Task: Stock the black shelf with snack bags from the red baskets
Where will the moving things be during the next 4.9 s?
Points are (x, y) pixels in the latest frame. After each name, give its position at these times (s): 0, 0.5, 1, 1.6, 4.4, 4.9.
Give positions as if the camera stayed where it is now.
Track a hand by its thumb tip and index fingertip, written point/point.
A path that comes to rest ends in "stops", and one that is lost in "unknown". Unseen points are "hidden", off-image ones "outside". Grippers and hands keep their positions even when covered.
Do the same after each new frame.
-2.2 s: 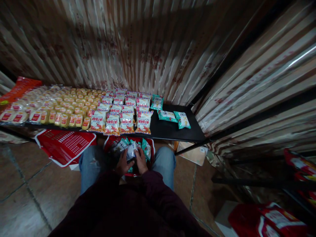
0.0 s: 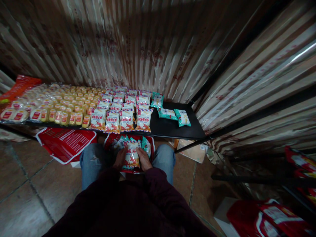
white and orange snack bag with striped edges: (131, 155) (133, 154) (134, 152) (130, 149) (132, 152) (132, 150)
right hand: (137, 148)/(135, 150) (137, 147)/(137, 149) (138, 145)/(137, 147) (136, 147)/(133, 145) (129, 154)/(132, 151) (135, 151)/(136, 144)

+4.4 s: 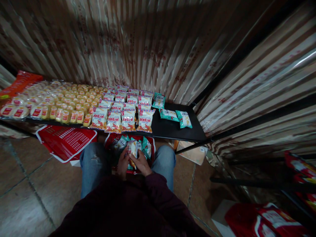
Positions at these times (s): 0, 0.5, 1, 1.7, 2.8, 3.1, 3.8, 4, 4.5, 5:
white and orange snack bag with striped edges: (132, 152) (133, 151) (132, 146) (130, 131) (131, 124) (132, 123) (132, 120) stops
left hand: (129, 154)/(129, 148) (129, 149)/(128, 147) (131, 146)/(129, 143) (127, 130)/(127, 131) (129, 124)/(127, 120) (130, 123)/(127, 120) unknown
right hand: (130, 155)/(133, 151) (136, 152)/(136, 145) (135, 146)/(135, 141) (131, 132)/(134, 127) (133, 124)/(137, 120) (133, 123)/(137, 119) (132, 121)/(135, 117) stops

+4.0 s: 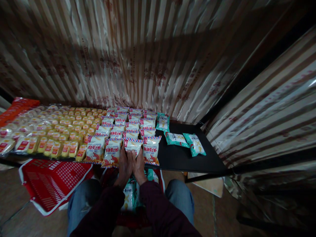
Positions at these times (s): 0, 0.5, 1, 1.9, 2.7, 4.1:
left hand: (130, 150)/(126, 144) (128, 149)/(124, 142) (129, 153)/(124, 143) (128, 153)/(123, 144) (133, 154)/(129, 145) (137, 152)/(132, 142)
right hand: (133, 151)/(137, 145) (133, 149)/(137, 143) (134, 150)/(137, 143) (133, 149)/(141, 140) (149, 151)/(155, 142) (150, 148)/(158, 140)

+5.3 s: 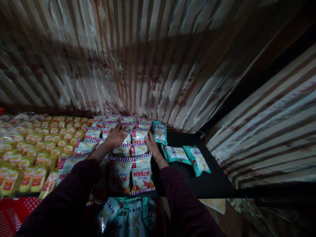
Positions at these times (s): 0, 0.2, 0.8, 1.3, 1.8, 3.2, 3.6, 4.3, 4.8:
white and orange snack bag with striped edges: (142, 173) (142, 173) (142, 173) (142, 173) (142, 173) (139, 181) (142, 175) stops
left hand: (127, 132)/(126, 127) (129, 127)/(128, 123) (130, 126)/(130, 124) (128, 150)/(131, 136) (132, 162)/(132, 148) (137, 190)/(132, 171) (136, 189)/(131, 172) (134, 183)/(128, 167) (130, 179)/(126, 165)
right hand: (147, 136)/(149, 129) (152, 128)/(153, 124) unknown

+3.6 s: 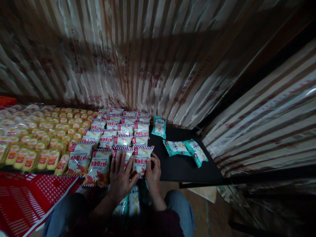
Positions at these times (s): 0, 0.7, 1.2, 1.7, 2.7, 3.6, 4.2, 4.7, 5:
left hand: (137, 171)/(133, 157) (135, 166)/(131, 153) (132, 162)/(129, 150) (127, 165)/(124, 153) (109, 168)/(104, 157) (127, 166)/(125, 154) (127, 162)/(126, 148) (126, 153)/(123, 140) (133, 168)/(130, 153)
right hand: (149, 159)/(148, 160) (144, 152)/(147, 147) (142, 154)/(144, 149) (149, 154)/(150, 147) (151, 148)/(149, 142) (157, 137)/(153, 132) (156, 135)/(151, 130) (161, 141)/(153, 136) (152, 148)/(149, 143)

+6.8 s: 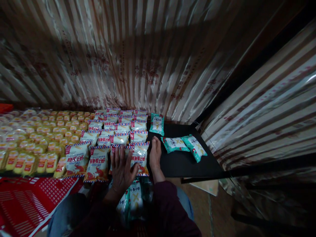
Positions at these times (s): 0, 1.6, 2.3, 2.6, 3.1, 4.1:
left hand: (136, 163)/(132, 149) (124, 178)/(120, 166) (119, 218)/(121, 204) (119, 218)/(123, 203) (120, 224)/(122, 203) (115, 232)/(123, 206)
right hand: (154, 141)/(153, 137) (141, 170)/(147, 158) (143, 201)/(148, 186) (143, 203)/(145, 187) (143, 200)/(146, 187) (145, 203)/(146, 190)

